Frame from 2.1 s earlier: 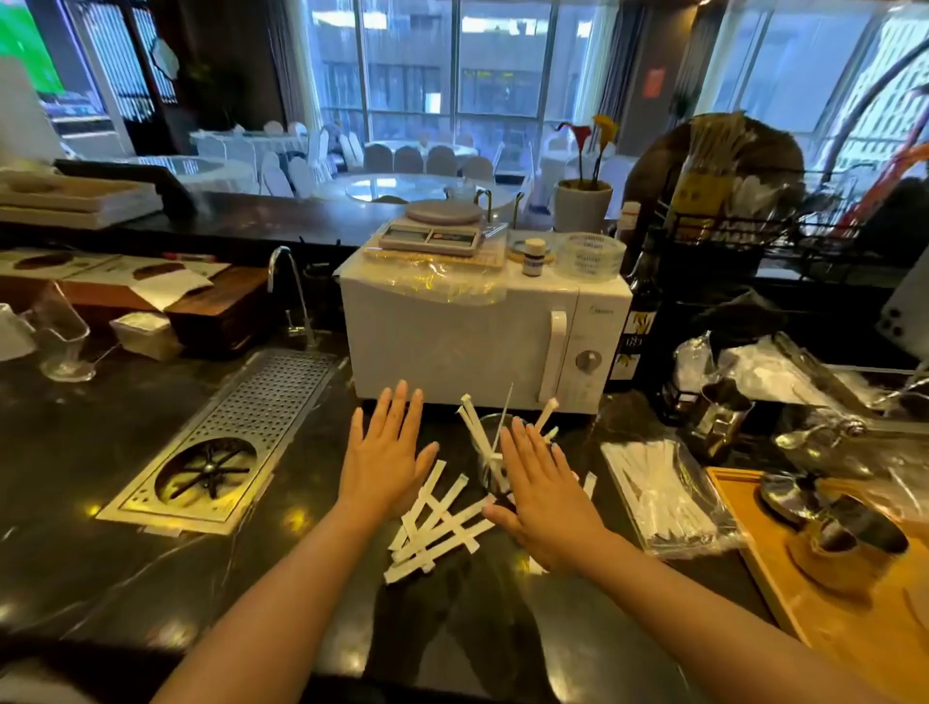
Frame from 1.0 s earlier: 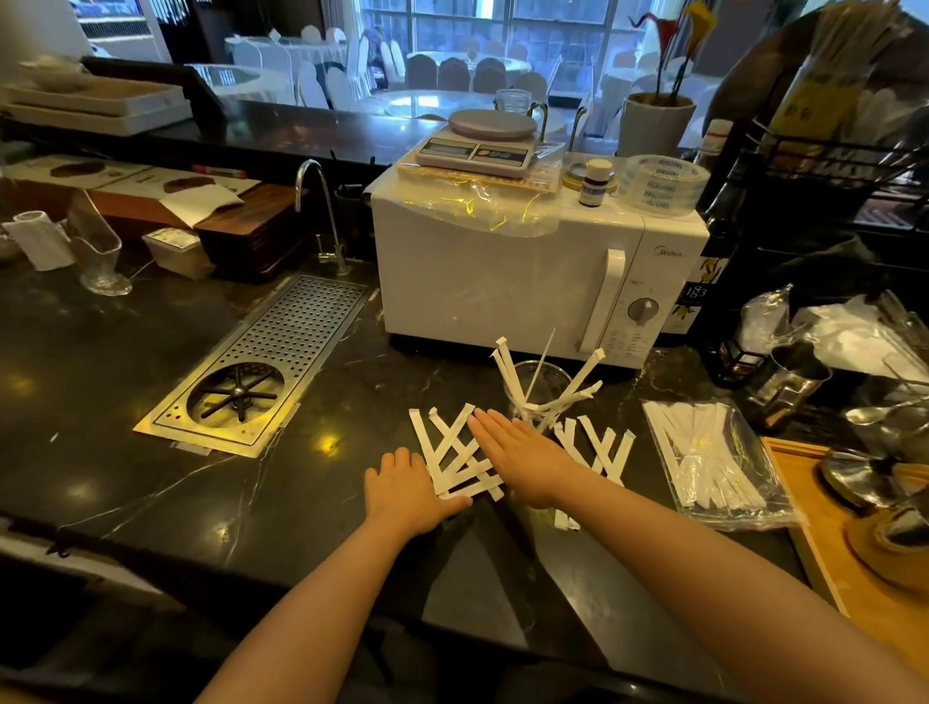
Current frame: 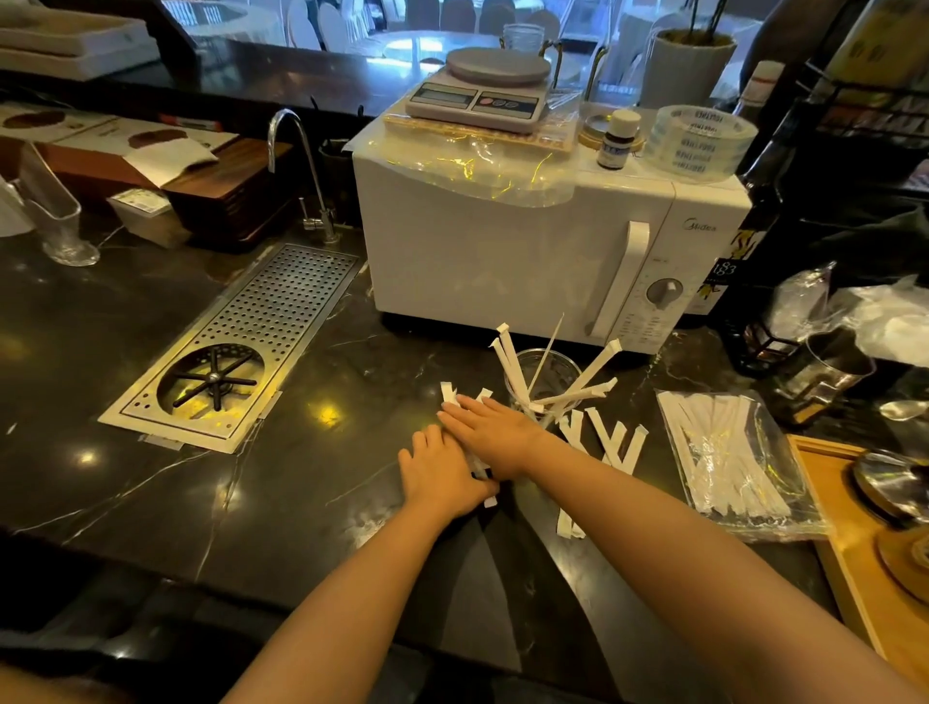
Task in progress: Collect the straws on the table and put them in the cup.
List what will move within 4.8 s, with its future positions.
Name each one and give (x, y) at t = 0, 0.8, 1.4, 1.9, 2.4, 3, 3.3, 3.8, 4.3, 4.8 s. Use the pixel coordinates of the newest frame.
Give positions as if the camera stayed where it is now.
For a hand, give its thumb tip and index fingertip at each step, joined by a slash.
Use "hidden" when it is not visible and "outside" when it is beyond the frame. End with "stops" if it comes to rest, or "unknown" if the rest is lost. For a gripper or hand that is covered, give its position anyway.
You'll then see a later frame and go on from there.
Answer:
bunch of paper-wrapped straws: (472, 450) (452, 446) (446, 457) (450, 472) (514, 443) (531, 416) (523, 419) (515, 420) (520, 429) (527, 429)
small bunch of paper-wrapped straws: (601, 453) (601, 453) (601, 453) (601, 453) (601, 453) (601, 453) (591, 468) (587, 467) (604, 459) (684, 452)
left hand: (498, 476)/(448, 425) (435, 459)/(430, 447) (430, 463)/(427, 452) (456, 471)/(447, 474) (523, 457)/(524, 461) (561, 415)/(557, 437) (556, 412)/(545, 438) (548, 416)/(527, 443) (554, 431)/(532, 456) (560, 430)/(544, 451)
right hand: (484, 467)/(436, 406) (473, 436)/(451, 416) (470, 451)/(459, 435) (468, 462)/(465, 449) (524, 439)/(517, 421) (624, 415)/(671, 391) (560, 467)/(638, 464) (557, 466)/(618, 457) (609, 483)/(623, 471) (669, 454)/(670, 452)

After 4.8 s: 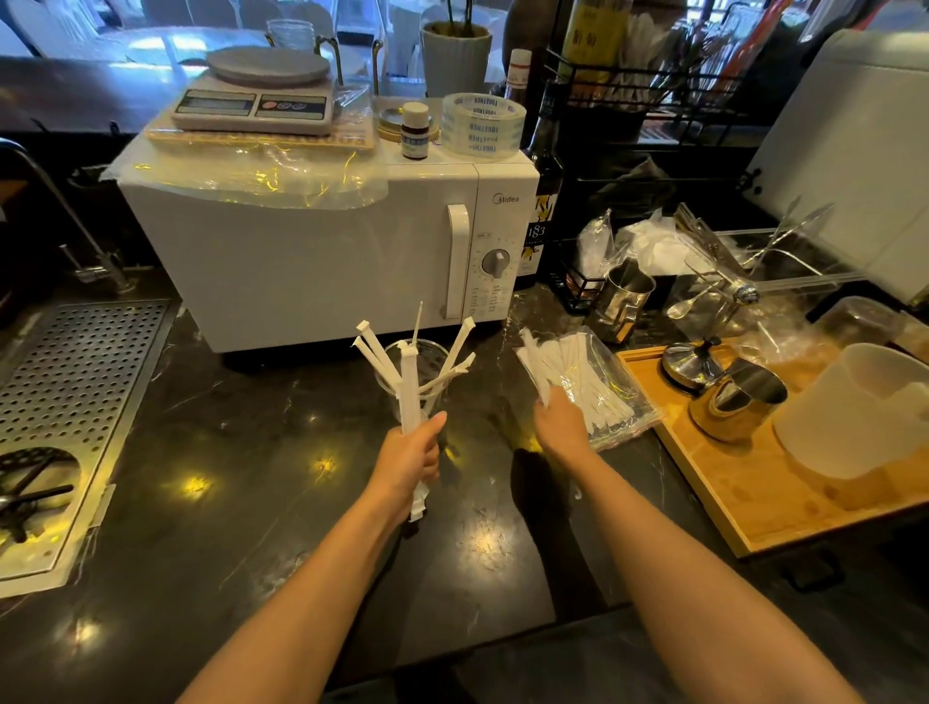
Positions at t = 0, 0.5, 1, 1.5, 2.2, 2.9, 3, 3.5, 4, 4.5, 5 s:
bunch of paper-wrapped straws: (412, 424) (418, 391) (381, 398) (348, 408) (355, 397) (359, 428) (360, 416) (396, 279) (418, 304) (413, 357) (415, 354)
small bunch of paper-wrapped straws: (549, 395) (481, 369) (398, 395) (362, 407) hidden hidden hidden hidden hidden hidden hidden
left hand: (444, 413)/(435, 438) (468, 389)/(476, 379) (429, 400)/(434, 391) (370, 391)/(373, 381) (388, 403)/(391, 385) (382, 444)/(388, 418) (377, 440)/(382, 406) (415, 289)/(414, 243) (435, 303)/(436, 263) (409, 322)/(421, 305) (407, 337)/(400, 290)
right hand: (538, 401)/(539, 399) (449, 375)/(440, 380) (384, 409)/(369, 383) (339, 455)/(331, 388) (318, 405)/(316, 390) (323, 438)/(321, 423) (325, 420)/(323, 421) (358, 248)/(356, 260) (383, 276)/(381, 277) (398, 309)/(385, 293) (395, 334)/(397, 284)

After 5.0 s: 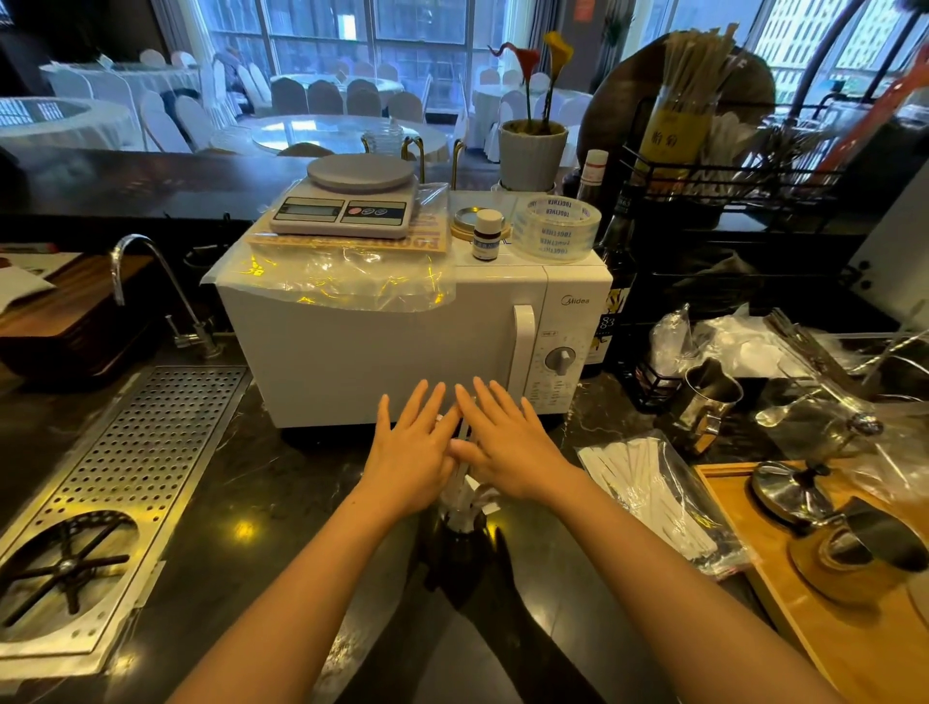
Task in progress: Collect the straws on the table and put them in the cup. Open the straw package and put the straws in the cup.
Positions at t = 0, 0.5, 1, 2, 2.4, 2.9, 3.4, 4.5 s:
clear plastic zip bag: (665, 501) (665, 501) (665, 501) (654, 493) (657, 488) (656, 530) (568, 590) (494, 665)
bundle of white wrapped straws: (650, 496) (650, 496) (650, 496) (646, 488) (650, 481) hidden hidden (489, 688)
left hand: (461, 440)/(458, 389) (534, 402)/(523, 342) (667, 482)/(652, 424) (691, 568)/(681, 557) (689, 539)/(677, 545) (698, 479)/(691, 500) (583, 512)/(584, 564) (532, 577)/(511, 595)
right hand: (450, 438)/(456, 382) (537, 410)/(547, 353) (680, 466)/(705, 423) (703, 573)/(705, 573) (696, 551)/(697, 551) (689, 460)/(690, 482) (560, 527)/(559, 560) (495, 610)/(503, 594)

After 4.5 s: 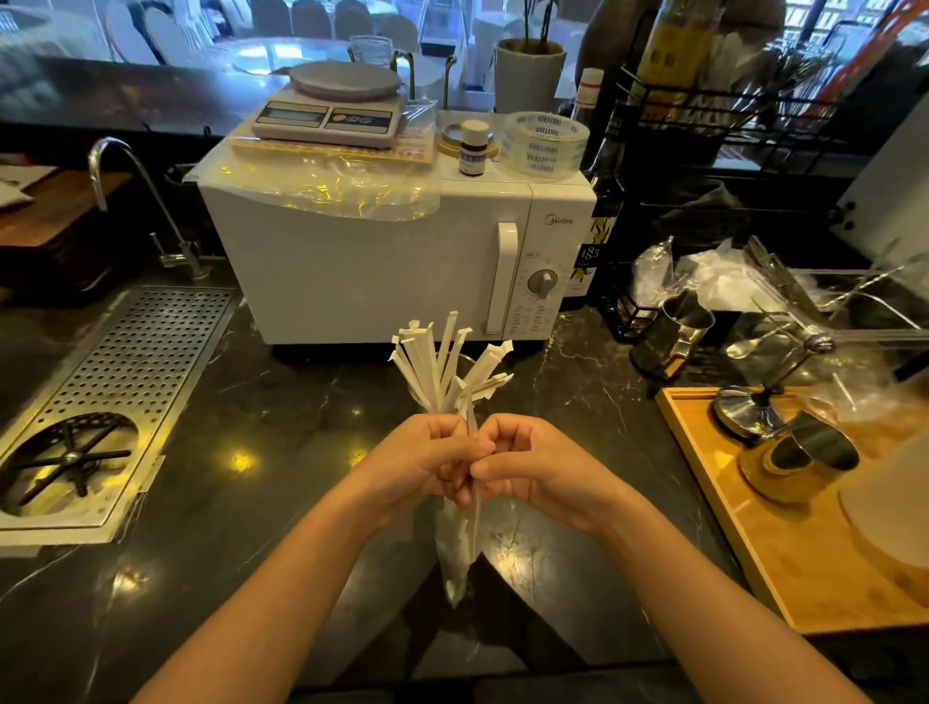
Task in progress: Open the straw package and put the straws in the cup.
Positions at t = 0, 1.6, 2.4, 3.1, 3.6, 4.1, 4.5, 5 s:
clear plastic zip bag: (460, 515) (454, 489) (403, 484) (404, 419) (459, 296) (457, 282) (450, 288) (461, 284)
bundle of white wrapped straws: (456, 534) (451, 484) (394, 484) (400, 393) (458, 283) (456, 275) (448, 353) (448, 353)
left hand: (497, 446)/(478, 463) (399, 430)/(388, 441) (415, 407)/(400, 410) (322, 390)/(359, 388) (459, 262)/(467, 229) (458, 269)/(454, 200) (447, 292)/(450, 231) (433, 251)/(452, 242)
right hand: (463, 472)/(470, 457) (529, 445)/(543, 476) (438, 399)/(369, 446) (402, 370)/(371, 378) (454, 256)/(440, 222) (458, 257)/(448, 214) (462, 275)/(459, 226) (486, 254)/(465, 228)

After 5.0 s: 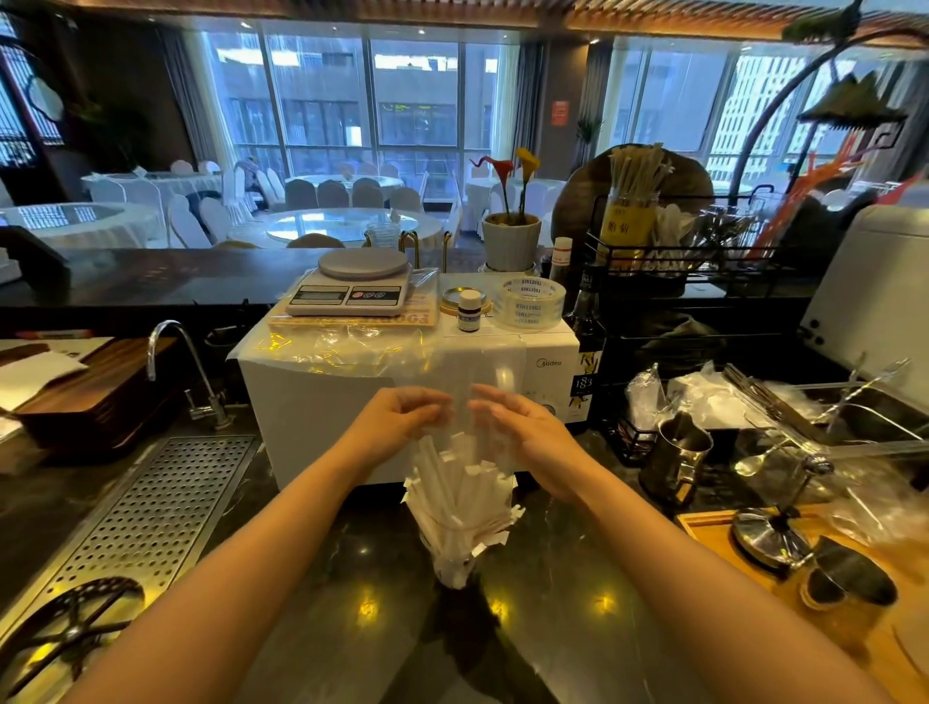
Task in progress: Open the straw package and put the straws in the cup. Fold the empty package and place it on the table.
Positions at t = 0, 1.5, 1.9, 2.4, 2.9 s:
clear plastic zip bag: (464, 435) (623, 478) (606, 551) (591, 562) (599, 556)
left hand: (439, 406)/(455, 396) (574, 492)/(586, 503) (575, 564)/(560, 520) (560, 586)/(559, 546) (590, 547)/(578, 501)
right hand: (485, 405)/(466, 384) (662, 511)/(674, 532) (653, 567)/(658, 580) (657, 601)/(639, 551) (629, 524)/(639, 483)

